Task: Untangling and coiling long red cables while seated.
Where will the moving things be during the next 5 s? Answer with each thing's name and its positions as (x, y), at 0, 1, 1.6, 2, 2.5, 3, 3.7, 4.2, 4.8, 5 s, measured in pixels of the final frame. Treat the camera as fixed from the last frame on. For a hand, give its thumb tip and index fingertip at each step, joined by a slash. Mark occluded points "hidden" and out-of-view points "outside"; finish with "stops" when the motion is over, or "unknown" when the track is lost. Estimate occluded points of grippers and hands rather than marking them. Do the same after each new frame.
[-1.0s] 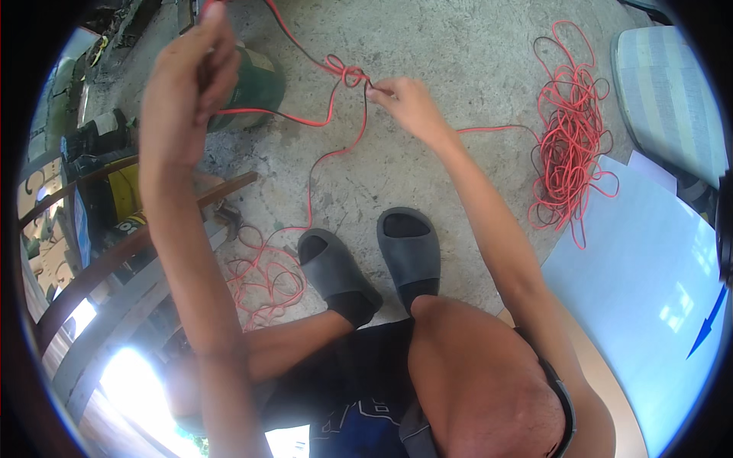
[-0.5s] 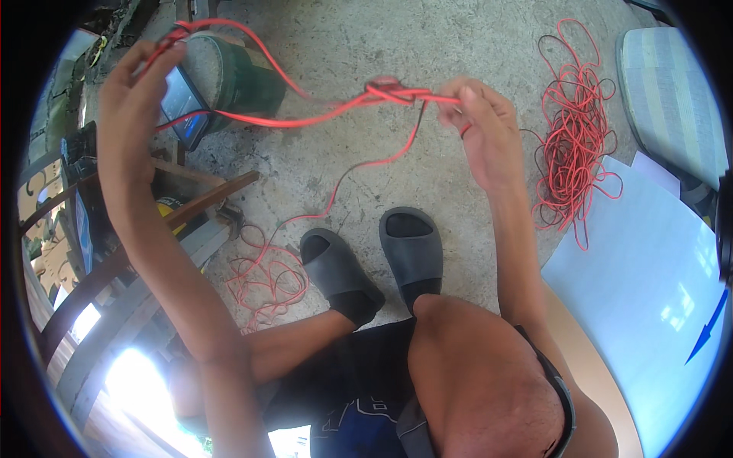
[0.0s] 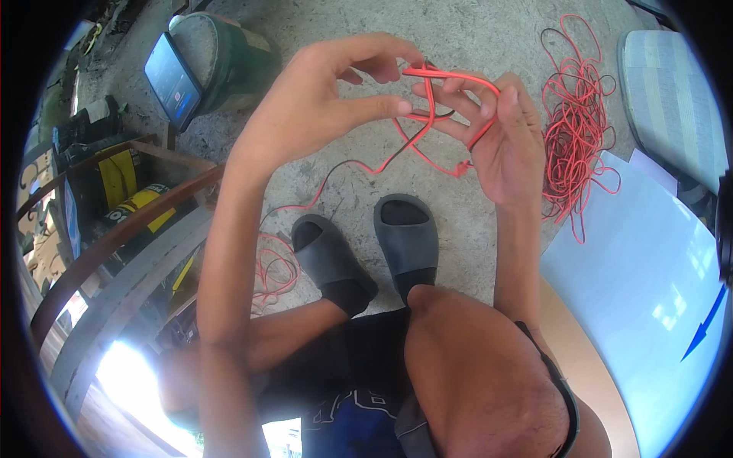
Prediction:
long red and black cable: (429, 78) (400, 89) (368, 119) (358, 78) (338, 55) (378, 75) (379, 129) (381, 139) (386, 143) (399, 140)
left hand: (406, 111)/(417, 71) (377, 68)/(396, 54) (376, 77)/(387, 115) outside (285, 71)/(278, 62) (242, 246)/(230, 246) (252, 251)/(252, 229) (378, 145)/(372, 140) (382, 143)/(376, 141) (379, 136)/(375, 131)
right hand: (510, 87)/(485, 110) (494, 65)/(478, 91) (414, 55)/(398, 58) (349, 114)/(357, 137) (589, 110)/(561, 129) (649, 76)/(644, 80) (539, 70)/(540, 53) (388, 135)/(380, 128) (392, 140)/(393, 134) (407, 146)/(406, 138)

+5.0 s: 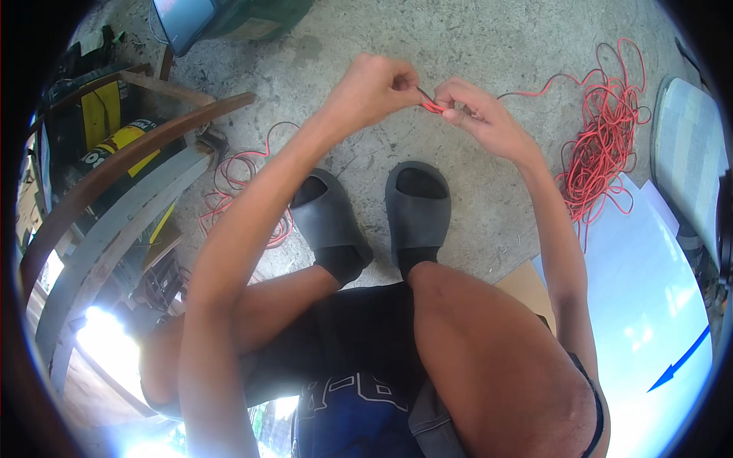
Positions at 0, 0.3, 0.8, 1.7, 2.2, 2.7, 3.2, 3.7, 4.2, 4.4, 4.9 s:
long red and black cable: (432, 105) (438, 102) (483, 93) (459, 112) (481, 199) (476, 148) (511, 195) (519, 164) (598, 140) (604, 143) (568, 139)
left hand: (412, 96)/(408, 90) (423, 88)/(424, 81) (452, 92)/(436, 106) outside (475, 25)/(492, 112) (379, 69)/(396, 74) (415, 290)/(409, 270) (457, 185)/(447, 164) (551, 200)/(553, 185) (568, 189)/(564, 180) (607, 93)/(597, 80)
right hand: (444, 114)/(443, 106) (450, 111)/(450, 103) (512, 93)/(486, 90) (486, 155)/(491, 151) (514, 297)/(499, 301) (547, 216)/(559, 192) (522, 192)/(548, 121) (547, 161)/(583, 141) (545, 153)/(605, 154) (571, 137)/(621, 149) (566, 175)/(577, 152)

